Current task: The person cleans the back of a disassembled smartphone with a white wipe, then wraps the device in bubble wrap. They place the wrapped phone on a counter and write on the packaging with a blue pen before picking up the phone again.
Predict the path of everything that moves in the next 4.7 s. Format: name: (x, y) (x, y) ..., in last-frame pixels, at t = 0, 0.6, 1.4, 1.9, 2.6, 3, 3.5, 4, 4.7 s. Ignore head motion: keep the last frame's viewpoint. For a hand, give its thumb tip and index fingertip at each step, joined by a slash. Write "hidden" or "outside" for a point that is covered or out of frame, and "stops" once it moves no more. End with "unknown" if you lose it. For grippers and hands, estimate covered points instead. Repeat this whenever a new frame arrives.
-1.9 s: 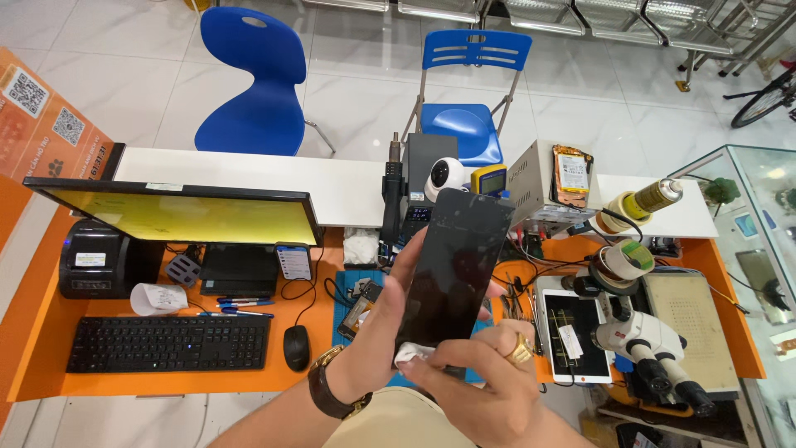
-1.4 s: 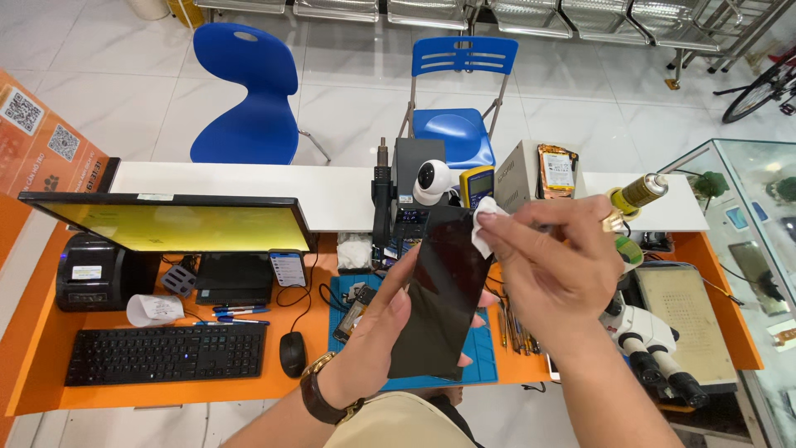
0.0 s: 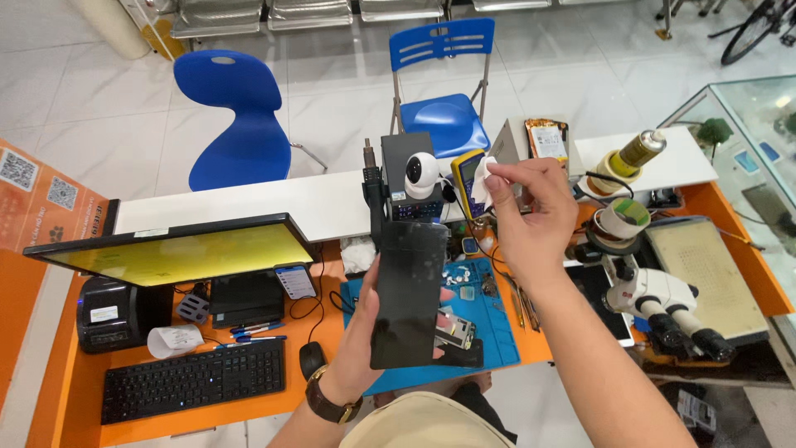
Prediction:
phone screen panel with orange flex cable: (408, 295) (451, 280) (500, 343) (508, 342) (508, 336) (515, 311) (553, 257) (562, 268) (552, 275)
white wipe: (484, 180) (515, 286) (515, 286) (515, 286) (515, 286) (515, 286) hidden hidden hidden
bubble wrap pouch: hidden hidden (403, 304) (403, 304) (405, 324) (419, 286) (437, 279) (432, 295) (448, 287)
left hand: (374, 301)/(402, 256) (460, 308)/(446, 257) (456, 347)/(437, 311) (405, 340)/(412, 309) (378, 369)/(379, 327) (382, 350)/(392, 297) (450, 325)/(422, 269) (447, 332)/(423, 275) (471, 336)/(435, 267)
right hand: (490, 189)/(488, 182) (530, 287)/(540, 267) (534, 364)/(518, 329) (536, 369)/(531, 334) (535, 360)/(530, 327) (540, 335)/(531, 298) (574, 290)/(562, 226) (594, 301)/(578, 225) (594, 305)/(568, 234)

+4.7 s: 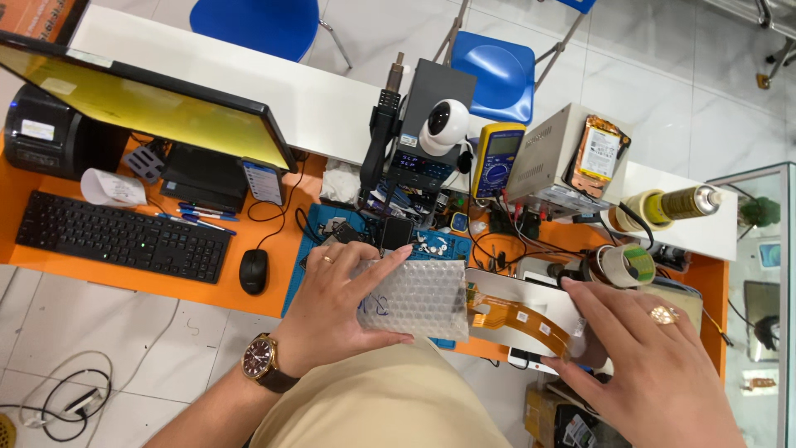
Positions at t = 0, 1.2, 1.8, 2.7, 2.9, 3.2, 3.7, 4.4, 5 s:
phone screen panel with orange flex cable: (529, 317) (492, 310) (493, 293) (454, 293) (481, 292) (516, 297) (514, 306) (537, 306) (549, 317)
bubble wrap pouch: (408, 299) (429, 296) (450, 288) (445, 287) (440, 282) (435, 276) (431, 287) (439, 281) (472, 276)
left hand: (412, 345)/(407, 256) (428, 340)/(437, 257) (445, 341)/(453, 256) (418, 326)/(447, 263) (413, 326)/(445, 257) (402, 318)/(445, 245) (436, 342)/(470, 258) (438, 334)/(480, 252) (467, 305)/(498, 310)
right hand: (556, 367)/(570, 285) (540, 363)/(545, 283) (545, 356)/(586, 257) (484, 339)/(505, 258) (508, 331)/(523, 267) (546, 338)/(567, 271) (539, 350)/(560, 282) (564, 350)/(588, 283) (572, 369)/(598, 291)

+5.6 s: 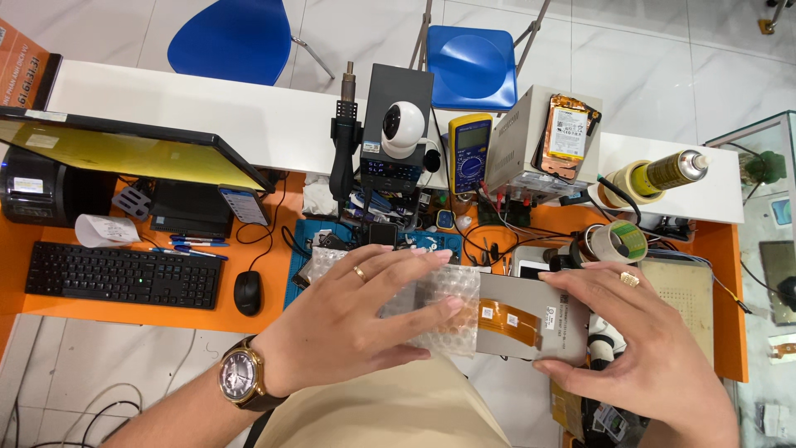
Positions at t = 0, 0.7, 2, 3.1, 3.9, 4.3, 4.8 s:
phone screen panel with orange flex cable: (507, 315) (491, 315) (491, 317) (476, 314) (415, 294) (363, 297) (248, 338)
bubble wrap pouch: (396, 299) (416, 304) (421, 308) (415, 307) (399, 292) (363, 297) (248, 338)
left hand: (433, 352)/(457, 308) (447, 362)/(488, 291) (454, 365)/(477, 277) (450, 357)/(471, 275) (430, 332)/(451, 272) (358, 299)/(357, 263) (240, 346)/(239, 336)
right hand: (541, 369)/(550, 286) (523, 364)/(529, 281) (521, 368)/(530, 282) (588, 339)/(556, 278) (479, 317)/(456, 280) (397, 295)/(393, 279) (375, 319)/(403, 283)

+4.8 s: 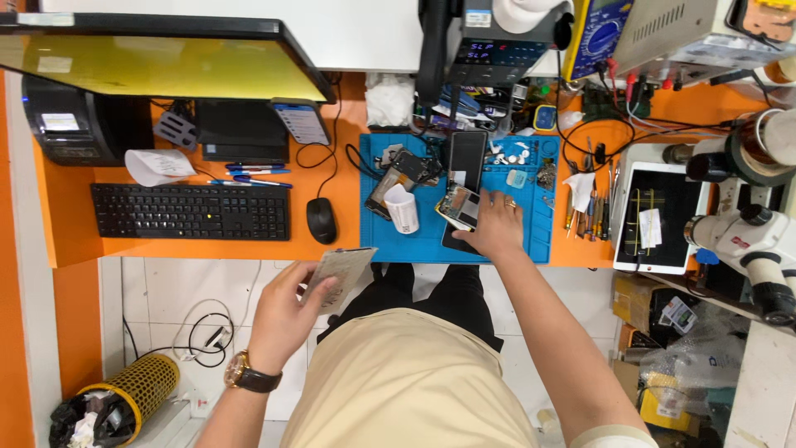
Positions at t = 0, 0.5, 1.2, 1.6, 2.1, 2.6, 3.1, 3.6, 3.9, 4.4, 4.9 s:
phone screen panel with orange flex cable: (338, 277) (340, 283) (346, 277) (351, 271) (349, 239) (327, 196) (181, 295) outside outside outside outside
bubble wrap pouch: (338, 277) (340, 283) (346, 277) (351, 271) (349, 239) (327, 196) (181, 295) outside outside outside outside
disassembled phone body: (464, 209) (462, 214) (460, 220) (480, 221) (559, 241) (557, 200) (405, 191) (192, 220) (46, 257) outside outside
left hand: (332, 287)/(328, 276) (333, 294)/(333, 283) (338, 286)/(336, 283) (345, 281)/(343, 276) (335, 241)/(335, 221) (310, 203)/(293, 187) (140, 321)/(144, 316) outside outside outside outside
right hand: (455, 241)/(484, 200) (458, 239)/(481, 214) (463, 231)/(473, 217) (486, 238)/(487, 232) (564, 241)/(568, 230) (561, 203)/(558, 184) (407, 189)/(398, 170) (182, 215)/(181, 197) (38, 253)/(45, 231) outside outside

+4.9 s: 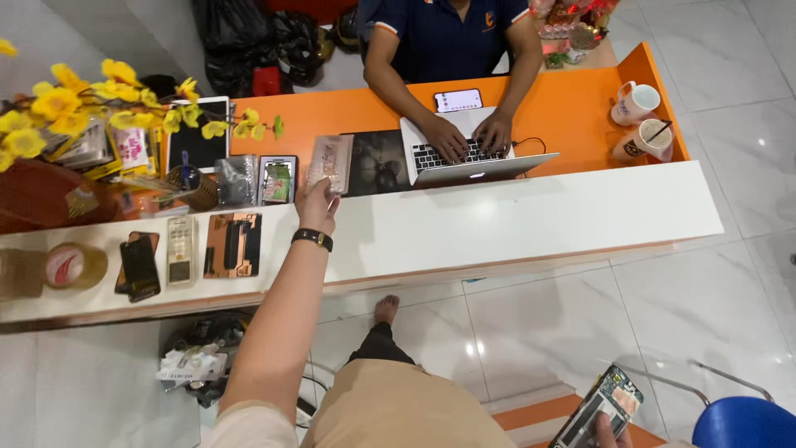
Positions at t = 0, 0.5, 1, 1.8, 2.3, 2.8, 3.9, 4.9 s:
phone screen panel with orange flex cable: (330, 165) (354, 158) (352, 174) (402, 240) stops
bubble wrap pouch: (330, 165) (354, 158) (352, 174) (402, 240) stops
disassembled phone body: (599, 412) (569, 383) (561, 338) (496, 231) (492, 224) (487, 214) stops
left hand: (329, 184)/(318, 186) (355, 169)/(346, 164) (333, 188)/(330, 176) (377, 255)/(361, 226) (192, 171)/(201, 174) (188, 194)/(185, 198) (384, 251)/(382, 229) (375, 254)/(376, 241)
right hand: (610, 414)/(606, 405) (574, 387)/(575, 385) (566, 337)/(570, 334) (498, 232)/(494, 211) (497, 242)/(497, 221) (359, 274)/(354, 281) (400, 245)/(404, 242) (409, 247)/(412, 246)

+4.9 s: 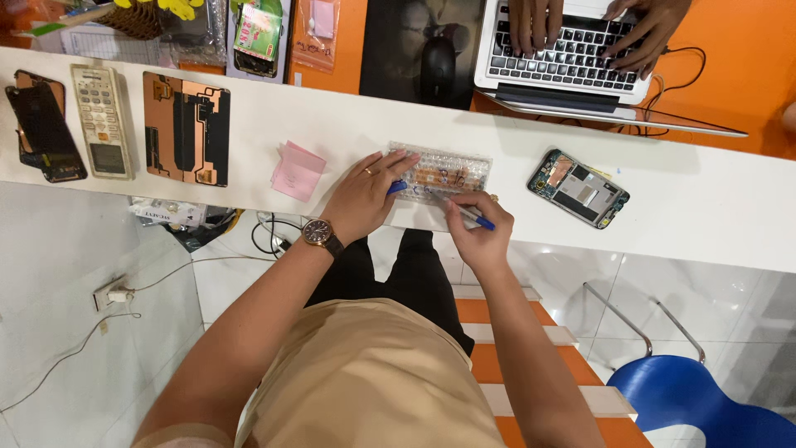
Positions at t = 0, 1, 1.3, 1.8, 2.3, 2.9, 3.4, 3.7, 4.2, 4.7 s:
phone screen panel with orange flex cable: (440, 177) (440, 177) (440, 177) (440, 177) (440, 177) (440, 177) (440, 177) (440, 177) (444, 182) outside
bubble wrap pouch: (440, 177) (440, 177) (440, 177) (440, 177) (440, 177) (440, 177) (440, 177) (440, 177) (444, 182) outside
blue pen: (466, 213) (458, 221) (458, 219) (466, 221) (473, 223) (478, 222) (478, 228) (462, 229) (613, 183) (594, 192)
left hand: (397, 195)/(404, 183) (400, 194)/(407, 182) (401, 194)/(405, 187) (397, 196)/(407, 181) (398, 197)/(403, 186) (397, 197)/(409, 176) (423, 217)/(411, 203) (436, 234)/(427, 215) (420, 206)/(448, 168) (396, 22)/outside
right hand: (449, 207)/(453, 207) (436, 214)/(439, 214) (440, 213)/(443, 215) (451, 212)/(453, 216) (456, 212)/(459, 216) (462, 213)/(464, 216) (460, 220)/(466, 224) (441, 228)/(445, 229) (585, 205)/(607, 180) (558, 232)/(593, 192)

